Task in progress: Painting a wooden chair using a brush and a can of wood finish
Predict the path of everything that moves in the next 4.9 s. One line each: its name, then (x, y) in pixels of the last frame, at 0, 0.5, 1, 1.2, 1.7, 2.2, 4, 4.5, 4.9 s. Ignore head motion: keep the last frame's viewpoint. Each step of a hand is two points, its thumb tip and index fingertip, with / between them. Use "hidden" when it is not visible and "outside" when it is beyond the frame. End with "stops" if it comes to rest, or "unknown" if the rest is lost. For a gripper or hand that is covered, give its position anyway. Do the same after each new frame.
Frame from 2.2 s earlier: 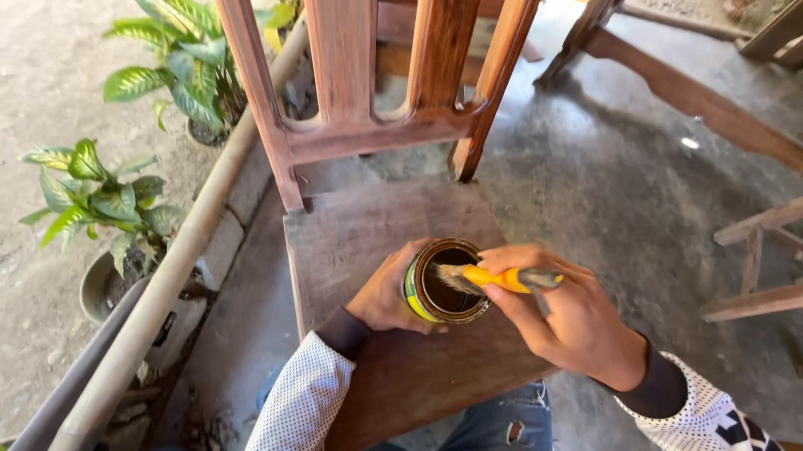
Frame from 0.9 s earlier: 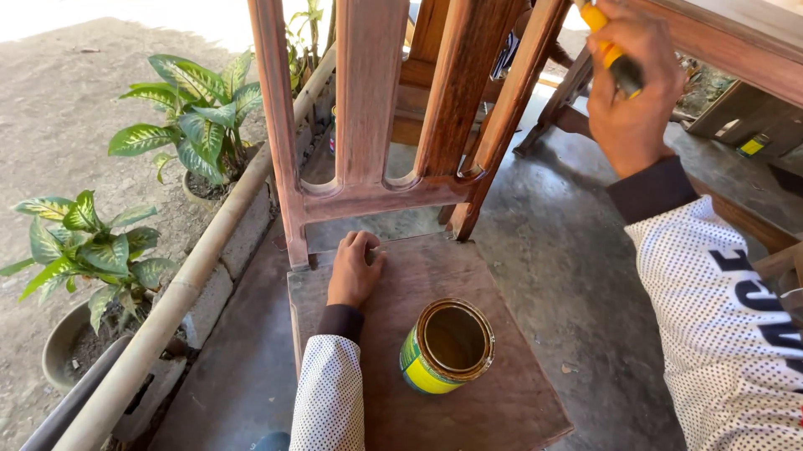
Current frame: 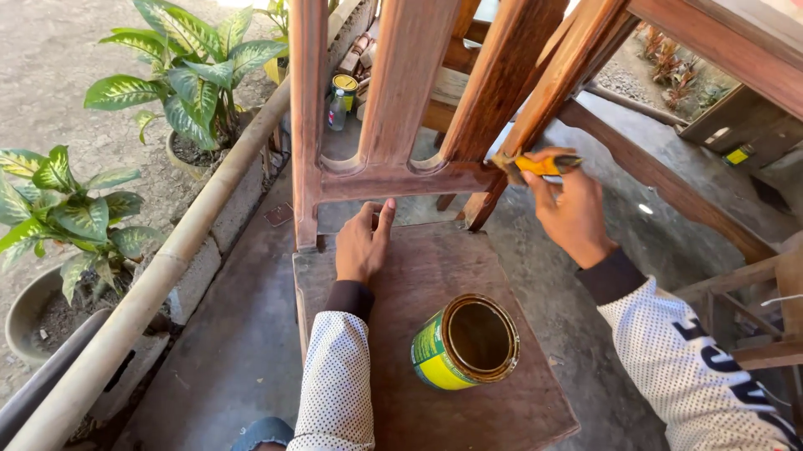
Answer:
yellow-handled paintbrush: (533, 164) (582, 60) (593, 29) (587, 24) (599, 17) (581, 298) (508, 377) (541, 354) (603, 332)
yellow and green can of wood finish: (465, 342) (465, 342) (465, 342) (465, 342) (465, 342) (465, 342) (465, 342) (481, 316) (485, 317)
left hand: (391, 202)/(383, 216) (389, 201)/(379, 227) (390, 200)/(378, 231) (389, 198)/(376, 231) (387, 199)/(373, 230) (383, 202)/(381, 219) (274, 399)/(266, 378) (477, 369)/(463, 290) (466, 364)/(460, 278)
right hand: (526, 173)/(527, 157) (588, 79)/(585, 58) (614, 50)/(570, 49) (611, 56)/(561, 55) (623, 31)/(582, 26) (555, 314)/(555, 301) (499, 390)/(520, 382) (532, 361)/(545, 356) (608, 346)/(628, 328)

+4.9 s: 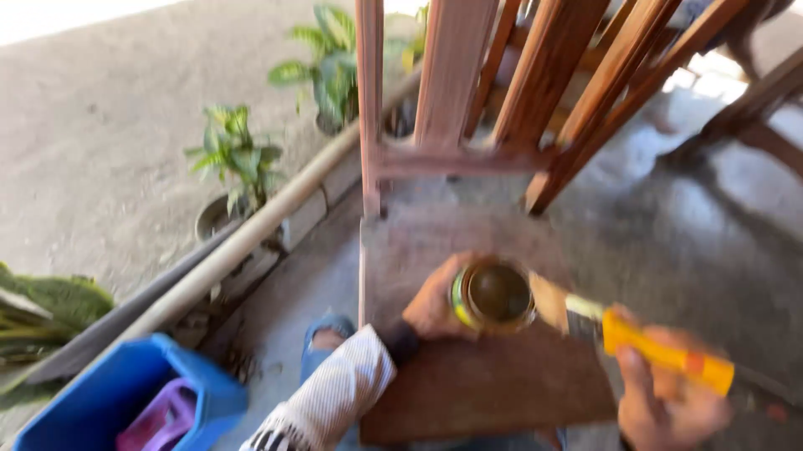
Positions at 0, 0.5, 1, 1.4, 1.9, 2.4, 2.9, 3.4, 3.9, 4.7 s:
yellow-handled paintbrush: (627, 336) (486, 290) (485, 282) (536, 290) (578, 280) (619, 173) outside outside outside (653, 3)
yellow and green can of wood finish: (493, 294) (476, 297) (479, 288) (480, 281) (478, 267) (464, 288) (457, 295) stops
left hand: (475, 339)/(482, 256) (474, 332)/(469, 253) (484, 324)/(473, 249) (475, 326)/(469, 246) (482, 319)/(466, 241) (454, 349)/(457, 261) (453, 350)/(452, 264) (453, 352)/(460, 270) stops
right hand: (629, 352)/(660, 337) (486, 296)/(488, 282) (492, 277)/(488, 272) (514, 295)/(522, 279) (580, 289)/(597, 277) (630, 201)/(635, 194) (604, 10)/(613, 3) (619, 13)/(627, 9) (623, 0)/(641, 1) (633, 12)/(661, 4)

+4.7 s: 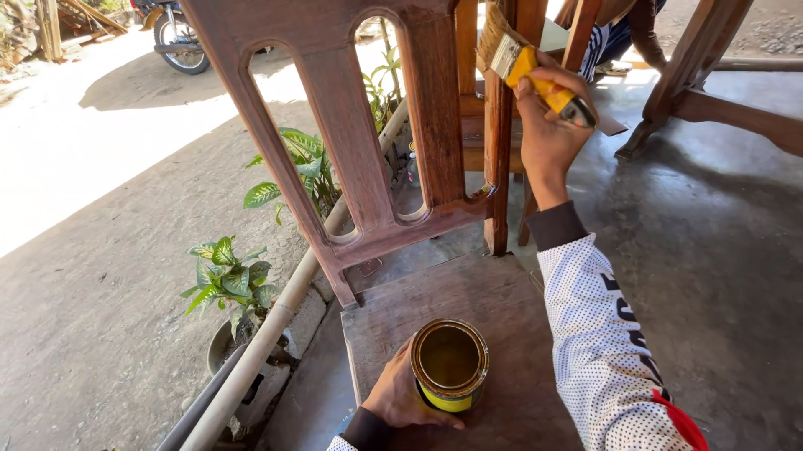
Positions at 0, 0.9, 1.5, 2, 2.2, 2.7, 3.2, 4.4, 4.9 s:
yellow-handled paintbrush: (532, 73) (530, 52) (512, 60) (520, 56) (520, 76) (542, 63) (526, 107) (478, 51) (472, 79)
yellow and green can of wood finish: (449, 363) (457, 367) (456, 367) (455, 364) (454, 362) (455, 364) (457, 367) (460, 376) (460, 378)
left hand: (456, 427)/(444, 330) (460, 430)/(446, 333) (458, 427)/(447, 334) (459, 427)/(448, 334) (459, 424)/(446, 332) (456, 424)/(443, 332) (454, 427)/(433, 328) (453, 439)/(432, 337) (456, 442)/(430, 338)
right hand: (520, 82)/(538, 72) (514, 61)/(530, 53) (503, 74)/(513, 65) (513, 68)/(523, 63) (508, 90)/(521, 88) (537, 81)/(545, 75) (546, 112)/(523, 113) (513, 77)/(474, 74) (494, 81)/(464, 75)

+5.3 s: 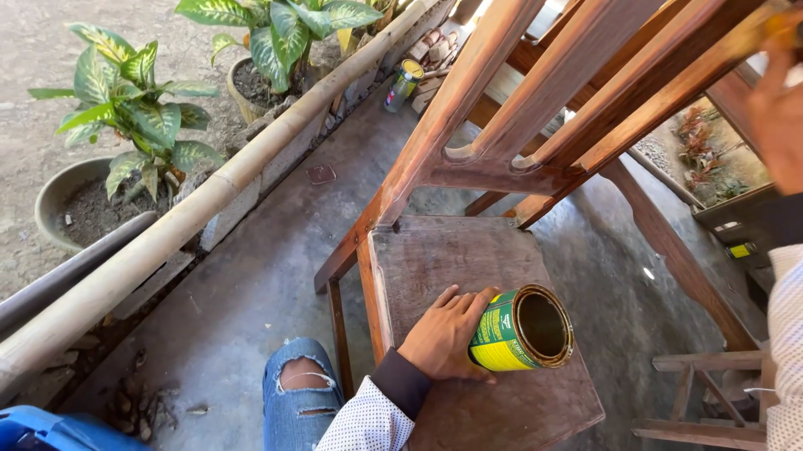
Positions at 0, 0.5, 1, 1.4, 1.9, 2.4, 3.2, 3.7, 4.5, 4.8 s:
yellow-handled paintbrush: (768, 30) (631, 132) (630, 137) (633, 129) (674, 91) (758, 51) (675, 74) (758, 69) (625, 192) (613, 145)
yellow and green can of wood finish: (521, 330) (521, 324) (521, 326) (522, 322) (521, 323) (517, 320) (499, 306) stops
left hand: (489, 385)/(496, 287) (488, 380)/(497, 286) (489, 381)/(496, 288) (490, 378)/(496, 285) (491, 379)/(496, 286) (487, 374)/(496, 282) (489, 358)/(489, 272) (486, 359)/(488, 274) (494, 366)/(488, 279) (483, 358)/(490, 273)
right hand: (754, 76)/(782, 38) (622, 148)/(644, 146) (631, 128)/(657, 128) (625, 135)/(644, 135) (654, 109)/(670, 110) (755, 77)/(765, 34) (693, 101)/(675, 85) (747, 60)/(772, 73) (626, 181)/(637, 185) (599, 143)/(616, 138)

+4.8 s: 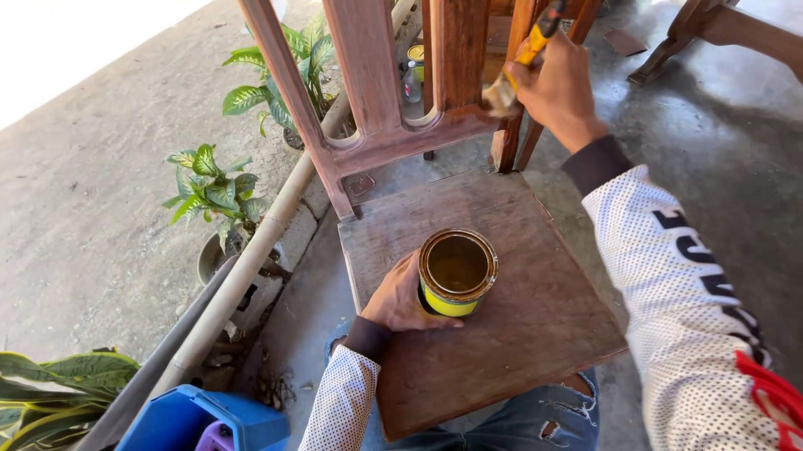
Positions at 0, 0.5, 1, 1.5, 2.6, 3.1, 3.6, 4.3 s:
yellow-handled paintbrush: (527, 55) (551, 51) (485, 269) (467, 278) (502, 259) (532, 215) (511, 142) (535, 148)
yellow and green can of wood finish: (457, 272) (457, 271) (460, 283) (456, 290) (455, 274) (441, 301) (440, 310) (438, 311)
left hand: (455, 326)/(443, 243) (454, 328)/(442, 245) (445, 323)/(439, 247) (452, 334)/(440, 248) (455, 327)/(436, 246) (448, 359)/(426, 272) (444, 365)/(427, 281) (442, 365)/(427, 280)
right hand: (509, 62)/(524, 46) (531, 61)/(548, 50) (478, 285)/(477, 273) (457, 281)/(458, 274) (485, 281)/(491, 266) (538, 211)/(540, 221) (493, 155)/(501, 151) (509, 159)/(513, 155)

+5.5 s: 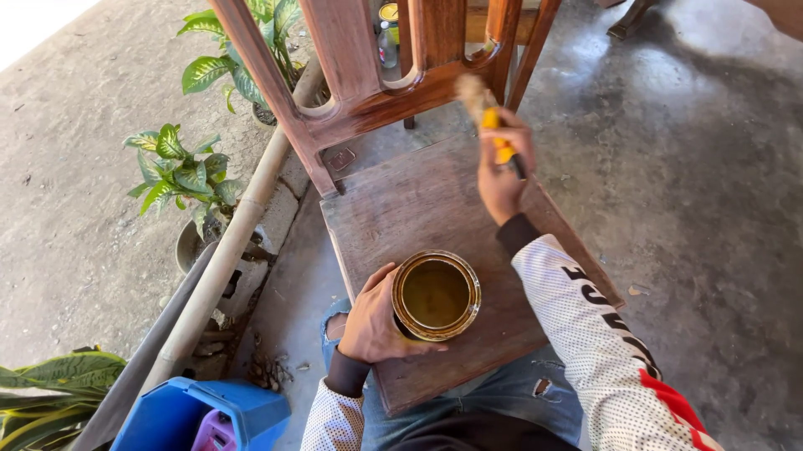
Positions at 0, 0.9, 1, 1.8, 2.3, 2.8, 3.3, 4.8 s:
yellow-handled paintbrush: (492, 125) (436, 130) (429, 127) (479, 138) (501, 133) (487, 135) (428, 168) (418, 282)
right hand: (474, 133)/(477, 136) (436, 136)/(433, 144) (422, 144)/(425, 140) (462, 148)/(463, 151) (491, 133)/(499, 135) (479, 136)/(488, 142) (418, 177)/(423, 183) (421, 300)/(414, 281)

